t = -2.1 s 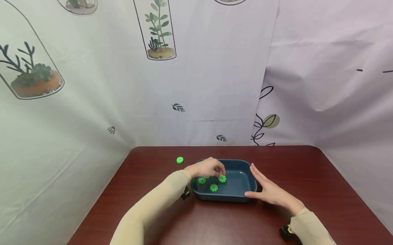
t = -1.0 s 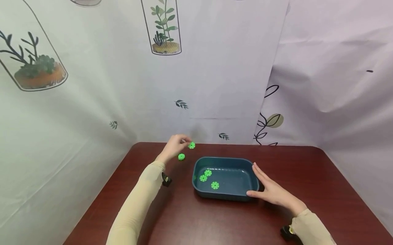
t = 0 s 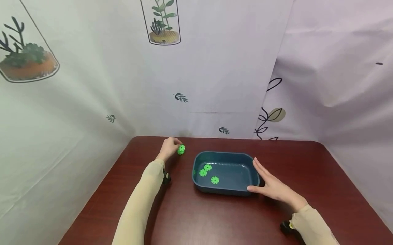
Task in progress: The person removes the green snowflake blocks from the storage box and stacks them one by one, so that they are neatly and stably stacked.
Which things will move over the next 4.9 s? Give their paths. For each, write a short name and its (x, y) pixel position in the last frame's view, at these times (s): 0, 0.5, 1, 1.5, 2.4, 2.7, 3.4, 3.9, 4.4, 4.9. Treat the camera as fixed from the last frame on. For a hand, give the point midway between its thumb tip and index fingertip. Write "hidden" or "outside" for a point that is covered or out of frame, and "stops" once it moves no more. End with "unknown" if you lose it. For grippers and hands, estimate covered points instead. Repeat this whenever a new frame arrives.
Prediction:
left hand: (177, 145) (176, 147) (175, 148) (179, 150) (178, 152) (178, 152) (190, 144) (206, 157) (211, 174) (211, 180)

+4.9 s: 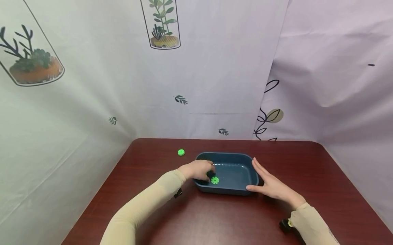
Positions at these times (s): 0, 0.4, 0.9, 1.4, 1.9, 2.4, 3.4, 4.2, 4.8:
green snowflake block: (208, 168) (209, 169) (209, 170) (209, 170) (207, 174) (208, 174) (205, 152) (182, 143) (181, 150)
left hand: (211, 180) (210, 179) (209, 174) (208, 174) (204, 177) (207, 177) (203, 150) (177, 142) (175, 148)

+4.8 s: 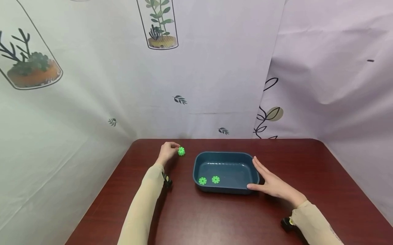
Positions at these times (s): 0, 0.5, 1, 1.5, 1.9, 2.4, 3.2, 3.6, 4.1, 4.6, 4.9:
left hand: (175, 148) (175, 150) (176, 150) (175, 150) (174, 144) (192, 140) (221, 156) (224, 171) (224, 181) (223, 180) (221, 179)

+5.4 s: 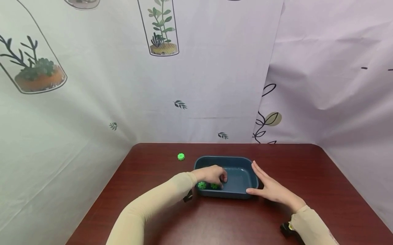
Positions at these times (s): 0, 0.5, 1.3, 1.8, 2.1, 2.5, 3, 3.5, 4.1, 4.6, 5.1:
green snowflake block: (214, 186) (214, 186) (214, 182) (209, 161) (197, 152) (188, 147) (182, 153) stops
left hand: (222, 188) (213, 189) (213, 182) (208, 161) (194, 151) (183, 146) (176, 151) (175, 153) (175, 153) (179, 155) (179, 156)

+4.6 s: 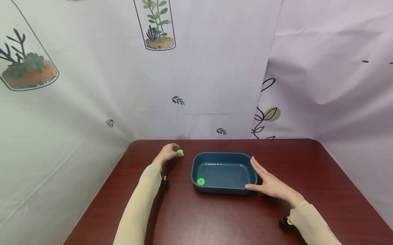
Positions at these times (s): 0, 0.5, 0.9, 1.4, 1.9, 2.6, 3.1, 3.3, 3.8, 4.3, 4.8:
left hand: (177, 152) (177, 153) (177, 154) (176, 155) (177, 149) (197, 152) (207, 166) (208, 172) (205, 182) (200, 184) (200, 184)

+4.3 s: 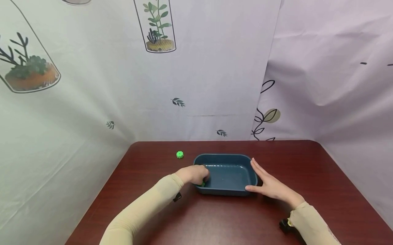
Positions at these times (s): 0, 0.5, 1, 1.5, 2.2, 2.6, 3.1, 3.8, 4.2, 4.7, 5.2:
green snowflake block: (202, 184) (203, 183) (202, 181) (212, 168) (207, 155) (192, 145) (179, 141) (178, 146) (179, 150) (180, 153) (180, 153)
left hand: (200, 185) (201, 185) (203, 181) (211, 169) (203, 155) (186, 145) (172, 142) (171, 146) (172, 151) stops

